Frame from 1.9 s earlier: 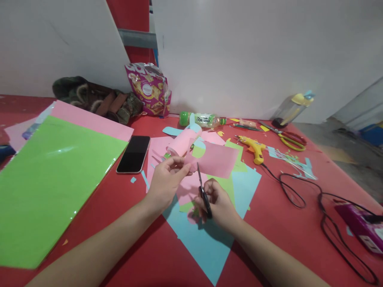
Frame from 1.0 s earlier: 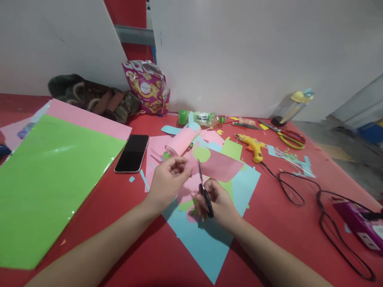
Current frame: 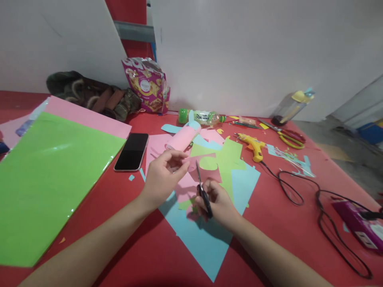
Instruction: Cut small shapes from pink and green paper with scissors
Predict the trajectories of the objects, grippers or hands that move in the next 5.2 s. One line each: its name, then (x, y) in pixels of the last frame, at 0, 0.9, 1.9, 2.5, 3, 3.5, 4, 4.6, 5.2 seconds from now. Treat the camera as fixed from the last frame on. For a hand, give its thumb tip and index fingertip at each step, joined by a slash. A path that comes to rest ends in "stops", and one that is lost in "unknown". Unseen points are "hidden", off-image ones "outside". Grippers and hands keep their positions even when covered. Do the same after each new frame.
pink paper piece with cut-out holes: (206, 169) (199, 174) (192, 184) (187, 188) stops

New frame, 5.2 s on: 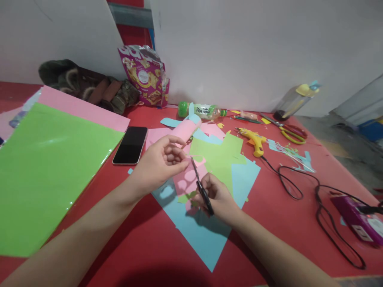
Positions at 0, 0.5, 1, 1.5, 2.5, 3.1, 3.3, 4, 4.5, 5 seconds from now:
black-handled scissors: (200, 187) (200, 186) (200, 186) (200, 186) (213, 178) (214, 178) (216, 177) (211, 180) (215, 176) (217, 176)
small round pink paper cutout: (187, 161) (187, 161) (186, 161) (187, 163) (197, 184) (200, 184) (200, 185) (200, 185) (202, 181) (203, 180)
left hand: (190, 161)/(186, 145) (188, 160)/(184, 144) (187, 159)/(182, 143) (187, 160)/(184, 145) (195, 182)/(200, 167) (202, 185)/(203, 174) (202, 185)/(202, 175) (198, 184)/(197, 190) (201, 181)/(198, 188) (205, 182)/(197, 190)
right hand: (191, 195)/(205, 190) (191, 195)/(206, 191) (192, 195)/(205, 191) (190, 197)/(205, 191) (198, 187)/(214, 177) (201, 185)/(218, 176) (201, 185)/(219, 176) (198, 189)/(213, 178) (200, 186)/(218, 176) (202, 184)/(221, 175)

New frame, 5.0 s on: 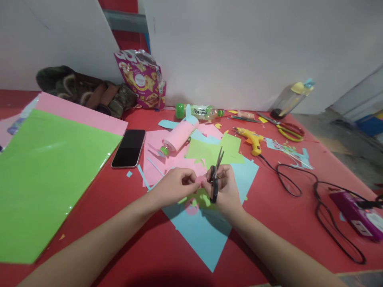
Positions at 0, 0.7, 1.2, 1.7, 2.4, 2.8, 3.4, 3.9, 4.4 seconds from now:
black-handled scissors: (214, 175) (203, 182) (199, 189) stops
small round pink paper cutout: (201, 180) (184, 159) (186, 167) (186, 167) stops
left hand: (203, 182)/(195, 191) (185, 160)/(179, 171) (186, 167)/(179, 177) (186, 169)/(182, 179) (186, 169)/(182, 179) (187, 169)/(181, 180) (188, 170)/(181, 180) (186, 172)/(178, 181) (187, 173)/(179, 183)
right hand: (199, 183)/(218, 174) (200, 193)/(205, 184) (198, 201)/(202, 192) (198, 201)/(202, 192) (199, 200)/(202, 193) (199, 204)/(202, 193) stops

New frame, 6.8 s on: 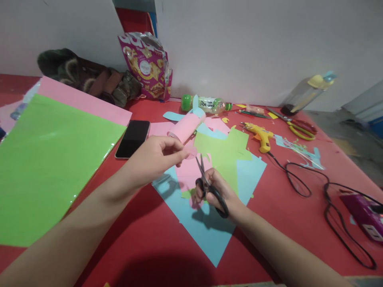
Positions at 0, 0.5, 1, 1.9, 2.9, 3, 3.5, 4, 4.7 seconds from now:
black-handled scissors: (205, 183) (224, 171) (224, 171) (224, 172) (216, 174) (210, 176) (204, 183) stops
small round pink paper cutout: (190, 151) (204, 174) (205, 175) (205, 175) (203, 165) (196, 157) (196, 160) (197, 162) (198, 163)
left hand: (190, 153)/(182, 163) (204, 173)/(197, 183) (205, 175)/(197, 186) (205, 175)/(198, 185) (202, 166)/(196, 175) (196, 157)/(190, 167) (194, 161)/(190, 168) (195, 164)/(191, 172) (195, 164)/(191, 173)
right hand: (207, 196)/(208, 185) (208, 178)/(225, 172) (209, 180)/(226, 173) (208, 182)/(226, 174) (208, 183)/(218, 175) (210, 187)/(212, 178) (211, 199)/(207, 185) (215, 201)/(207, 186) (214, 198)/(208, 186)

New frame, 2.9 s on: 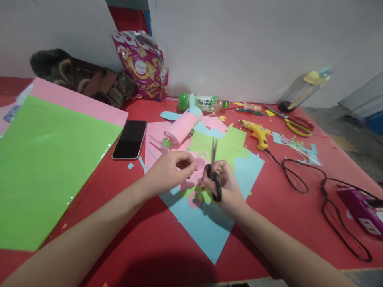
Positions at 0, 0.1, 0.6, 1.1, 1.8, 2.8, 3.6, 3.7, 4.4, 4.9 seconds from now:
black-handled scissors: (213, 172) (207, 174) (201, 181) (201, 182) (201, 181) (201, 182) (201, 183) (201, 183) (201, 182) (201, 179)
small round pink paper cutout: (199, 163) (193, 155) (193, 158) (194, 161) (194, 162) (193, 161) (192, 162) (192, 163) (193, 163) (188, 149)
left hand: (198, 164)/(193, 174) (192, 156)/(187, 166) (191, 159)/(187, 167) (192, 163)/(188, 171) (192, 163)/(187, 171) (194, 163)/(185, 173) (190, 166)/(185, 174) (191, 164)/(184, 174) (194, 166)/(187, 176) (187, 151)/(184, 162)
right hand: (204, 181)/(215, 173) (206, 185)/(209, 176) (207, 197)/(204, 183) (211, 199)/(204, 184) (210, 196)/(205, 185) (207, 197)/(207, 185) (206, 199)/(205, 187) (205, 199)/(206, 186) (207, 196)/(206, 185) (204, 187)/(205, 182)

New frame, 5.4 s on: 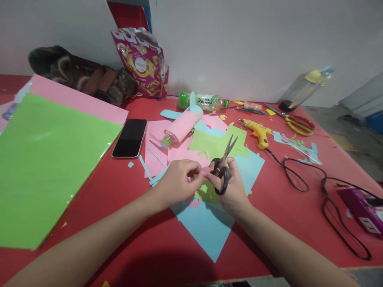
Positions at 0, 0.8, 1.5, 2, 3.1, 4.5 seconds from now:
black-handled scissors: (222, 165) (214, 170) (202, 179) (202, 180) (205, 178) (207, 177)
small round pink paper cutout: (205, 171) (202, 178) (188, 155) (189, 159) (197, 162) (200, 165)
left hand: (204, 173)/(200, 183) (202, 179)/(198, 186) (188, 155)/(184, 163) (189, 162)/(185, 169) (199, 162)/(191, 175) (202, 162)/(196, 177)
right hand: (206, 173)/(223, 166) (198, 184)/(217, 171) (204, 197)/(206, 181) (206, 200)/(206, 184) (212, 195)/(208, 182) (213, 192)/(208, 183)

